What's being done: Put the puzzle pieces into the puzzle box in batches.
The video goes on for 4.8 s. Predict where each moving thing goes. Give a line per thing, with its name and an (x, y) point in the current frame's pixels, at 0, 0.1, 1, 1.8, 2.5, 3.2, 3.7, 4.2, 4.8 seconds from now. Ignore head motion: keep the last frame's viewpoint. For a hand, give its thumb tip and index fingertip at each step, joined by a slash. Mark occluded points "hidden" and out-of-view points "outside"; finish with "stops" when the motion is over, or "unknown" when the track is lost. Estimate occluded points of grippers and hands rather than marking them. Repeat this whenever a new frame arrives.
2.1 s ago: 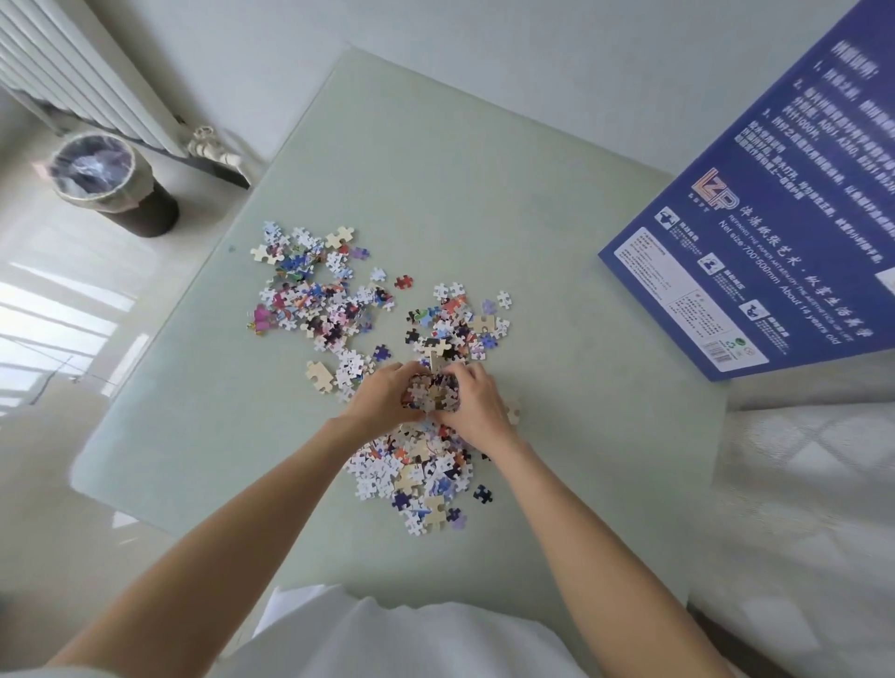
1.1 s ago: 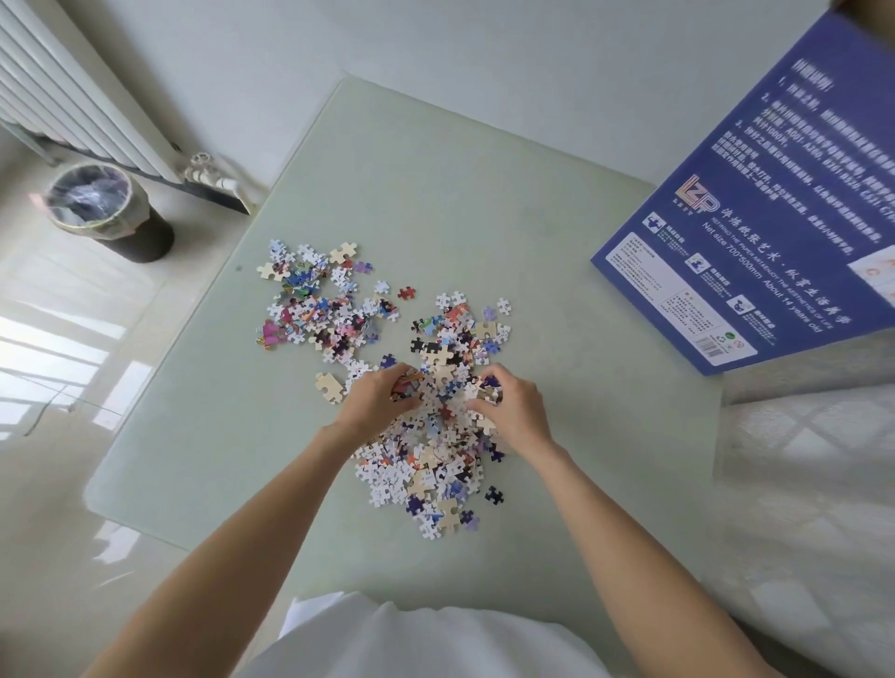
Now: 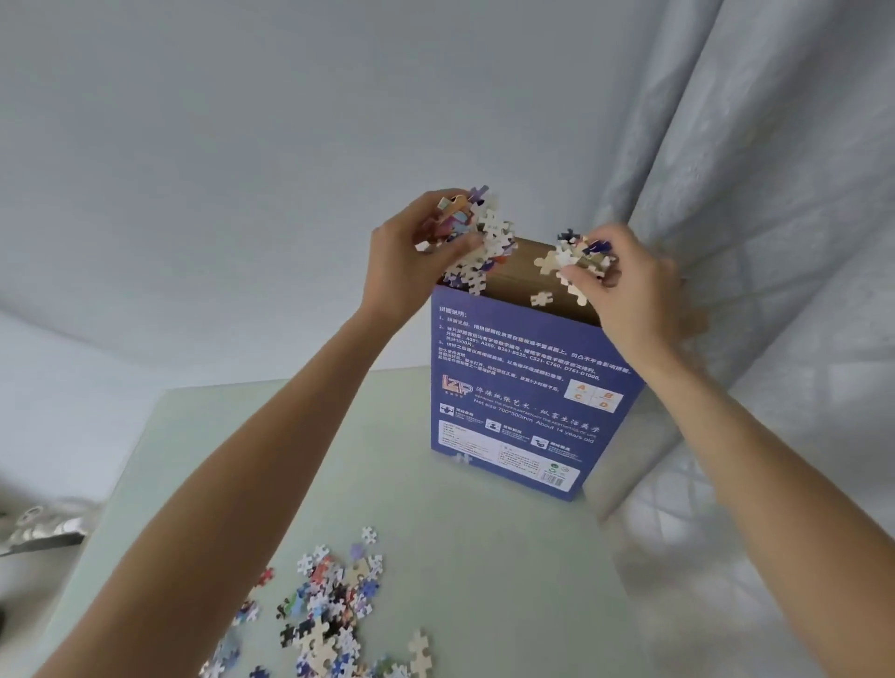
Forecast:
handful of puzzle pieces: (470, 235) (495, 221) hidden hidden hidden hidden hidden hidden hidden
handful of puzzle pieces: hidden hidden hidden hidden outside outside outside outside (367, 521)
handful of puzzle pieces: hidden hidden hidden hidden outside outside outside (386, 659) (467, 446)
left hand: (478, 239)/(468, 203) (505, 226)/(494, 189) (511, 285)/(512, 283) (334, 546)/(332, 517) outside/(322, 636) outside outside/(320, 675) outside (377, 531)/(376, 521)
right hand: (560, 268)/(580, 244) (560, 284)/(576, 262) (553, 294)/(554, 295) (477, 506)/(475, 473) outside/(362, 645) outside/(358, 677) outside/(361, 656) (377, 670)/(376, 637) (444, 457)/(436, 440)

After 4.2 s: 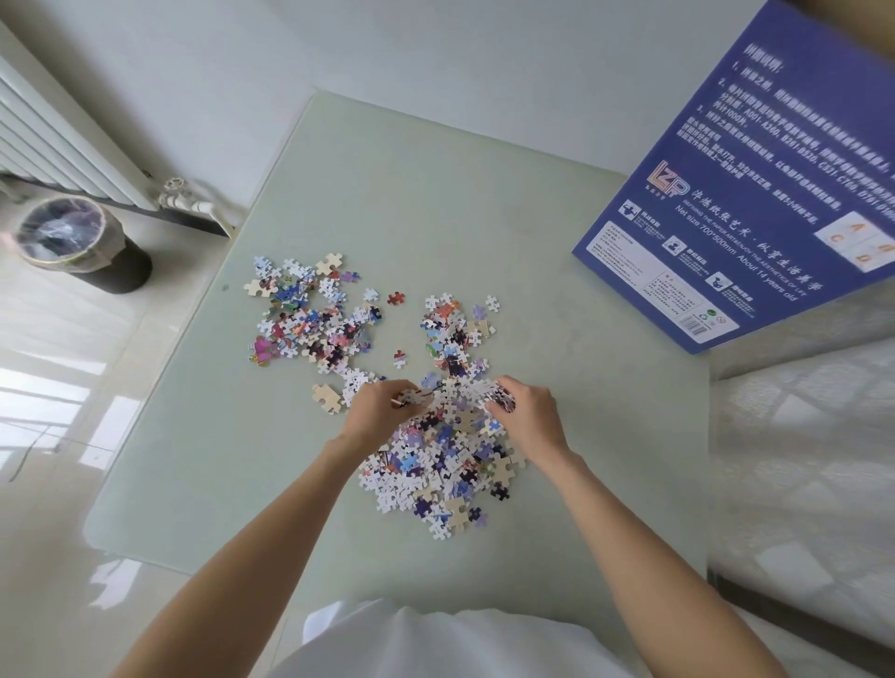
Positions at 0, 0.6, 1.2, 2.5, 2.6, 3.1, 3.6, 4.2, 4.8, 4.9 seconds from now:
handful of puzzle pieces: (413, 398) (557, 272) outside hidden hidden hidden hidden hidden hidden hidden
handful of puzzle pieces: (496, 397) (763, 217) outside hidden hidden hidden hidden hidden hidden hidden
handful of puzzle pieces: hidden hidden hidden hidden hidden hidden (384, 454) (410, 442) (421, 430) (417, 431)
handful of puzzle pieces: hidden hidden hidden hidden hidden hidden (456, 454) (436, 441) (447, 430) (449, 434)
left hand: (420, 405)/(417, 390) (566, 284)/(564, 276) outside (667, 173)/(677, 167) (569, 245)/(583, 225) (409, 412)/(402, 369) (396, 504)/(366, 407) (418, 465)/(414, 414) (426, 437)/(428, 412) (426, 430)/(428, 414)
right hand: (489, 401)/(491, 380) (725, 220)/(725, 197) outside (703, 254)/(683, 246) (629, 310)/(615, 295) (482, 441)/(480, 396) (434, 492)/(476, 414) (424, 469)/(443, 423) (425, 460)/(446, 406) (427, 455)/(449, 412)

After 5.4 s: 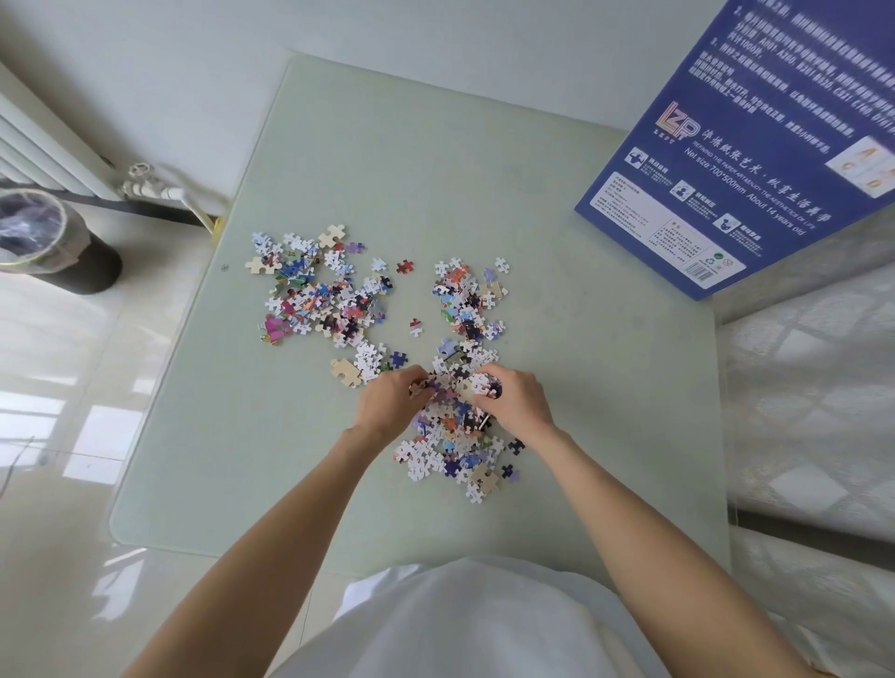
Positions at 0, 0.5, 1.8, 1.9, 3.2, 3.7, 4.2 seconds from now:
handful of puzzle pieces: (422, 386) (456, 357) outside outside hidden hidden hidden
handful of puzzle pieces: (482, 386) (537, 353) outside outside outside hidden hidden
left hand: (431, 383)/(425, 380) (467, 360)/(462, 355) outside outside outside outside outside
right hand: (471, 394)/(476, 369) (527, 363)/(522, 343) outside outside outside outside (854, 59)/(832, 49)

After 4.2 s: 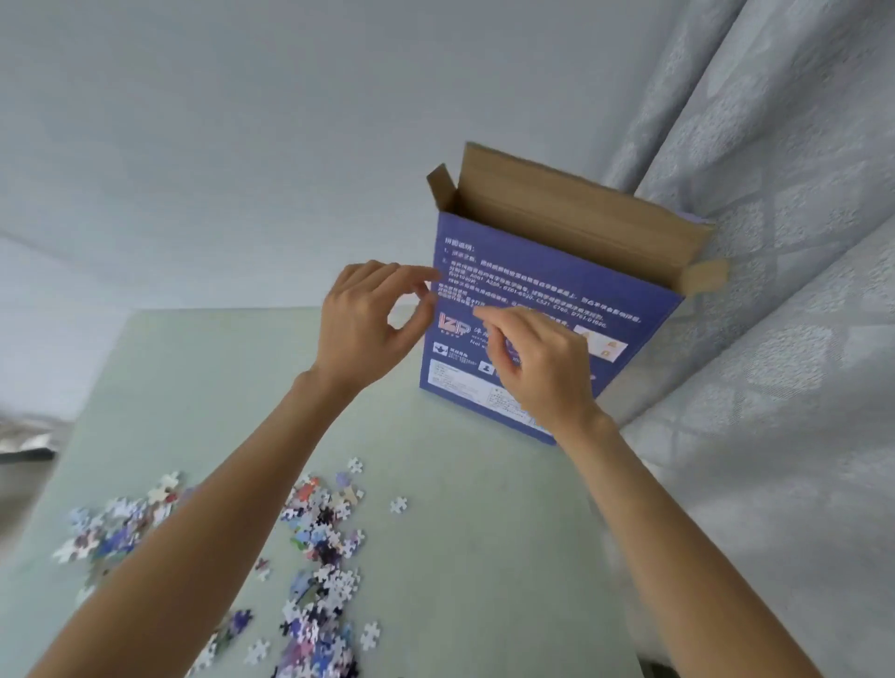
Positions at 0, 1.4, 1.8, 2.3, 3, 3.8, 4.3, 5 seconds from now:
handful of puzzle pieces: hidden hidden hidden hidden (262, 629) (254, 635) (236, 632) (217, 645)
handful of puzzle pieces: hidden hidden hidden hidden (307, 607) (294, 602) (309, 595) (327, 608)
pile of loose puzzle pieces: (301, 587) (278, 674) (285, 658) (278, 677) outside stops
left hand: (427, 289)/(431, 279) (263, 592)/(268, 551) (126, 621)/(74, 598) (243, 607)/(233, 561) (280, 666)/(260, 587) (262, 658)/(256, 593) (243, 635)/(248, 611) (232, 650)/(236, 628)
right hand: (496, 317)/(482, 310) (296, 579)/(298, 560) (228, 507)/(208, 474) (270, 587)/(255, 558) (293, 644)/(299, 570) (282, 619)/(278, 590) (295, 605)/(293, 585) (315, 624)/(305, 598)

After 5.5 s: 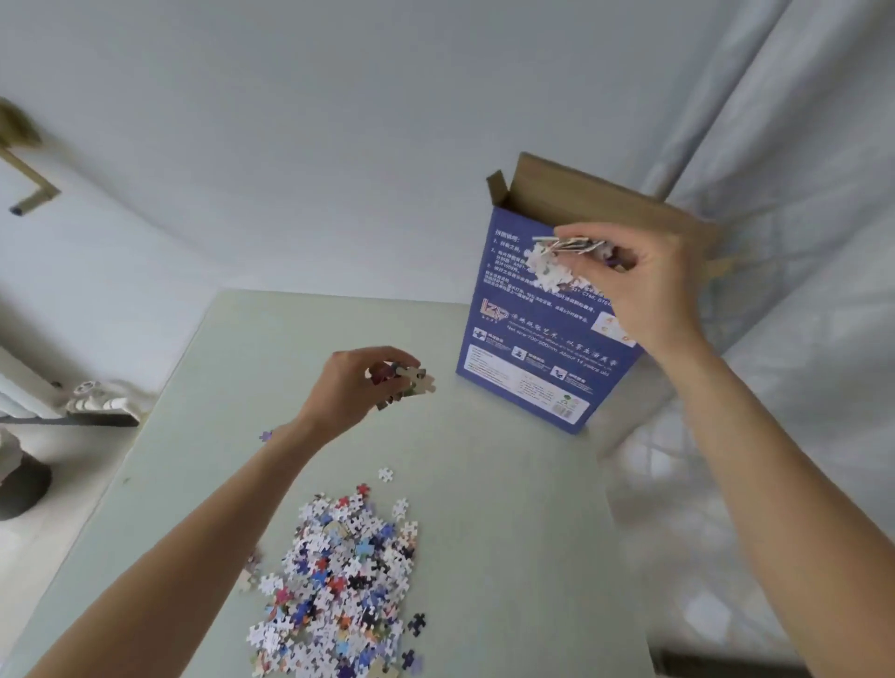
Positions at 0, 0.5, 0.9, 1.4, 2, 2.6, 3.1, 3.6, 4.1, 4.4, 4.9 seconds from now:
handful of puzzle pieces: (400, 379) (568, 180) (584, 215) hidden hidden hidden hidden hidden hidden hidden hidden
handful of puzzle pieces: (571, 260) (604, 237) (618, 240) hidden hidden hidden hidden hidden hidden hidden hidden
handful of puzzle pieces: hidden hidden hidden hidden hidden hidden hidden (323, 570) (327, 540) (330, 540) (320, 541)
handful of puzzle pieces: hidden hidden hidden hidden hidden hidden hidden (370, 566) (359, 552) (352, 550) (354, 540)
pile of loose puzzle pieces: (336, 583) (336, 583) (336, 583) (336, 583) (336, 583) (336, 583) (337, 577) (337, 617) (329, 613) stops
left hand: (404, 385)/(416, 371) (568, 180)/(584, 171) (581, 215)/(593, 210) (582, 230)/(584, 227) (443, 384)/(448, 374) (347, 461)/(343, 437) (336, 481)/(318, 452) (333, 598)/(325, 513) (330, 570)/(327, 523) (330, 563)/(330, 525) (323, 545)/(326, 523)
right hand: (556, 255)/(557, 231) (616, 241)/(603, 228) (616, 237)/(608, 222) (620, 232)/(603, 229) (545, 434)/(542, 413) (480, 416)/(482, 396) (388, 513)/(377, 485) (355, 608)/(382, 520) (346, 582)/(361, 525) (337, 583)/(354, 499) (340, 555)/(347, 518)

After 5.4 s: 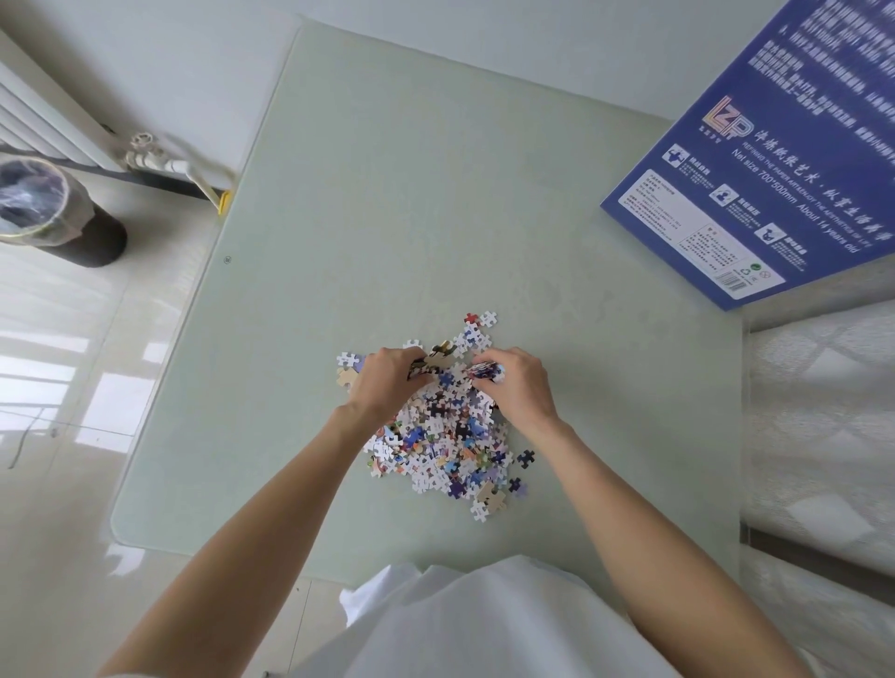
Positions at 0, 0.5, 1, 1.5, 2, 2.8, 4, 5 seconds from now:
handful of puzzle pieces: (428, 365) (436, 358) (549, 260) outside outside outside hidden hidden
handful of puzzle pieces: (484, 372) (513, 379) (829, 237) outside outside hidden hidden hidden
left hand: (431, 373)/(423, 364) (442, 366)/(439, 350) (553, 278)/(550, 265) outside outside outside (592, 207)/(598, 203) (430, 445)/(412, 386)
right hand: (474, 380)/(474, 362) (506, 387)/(499, 364) (807, 241)/(829, 194) outside outside outside (712, 258)/(694, 240) (436, 434)/(446, 382)

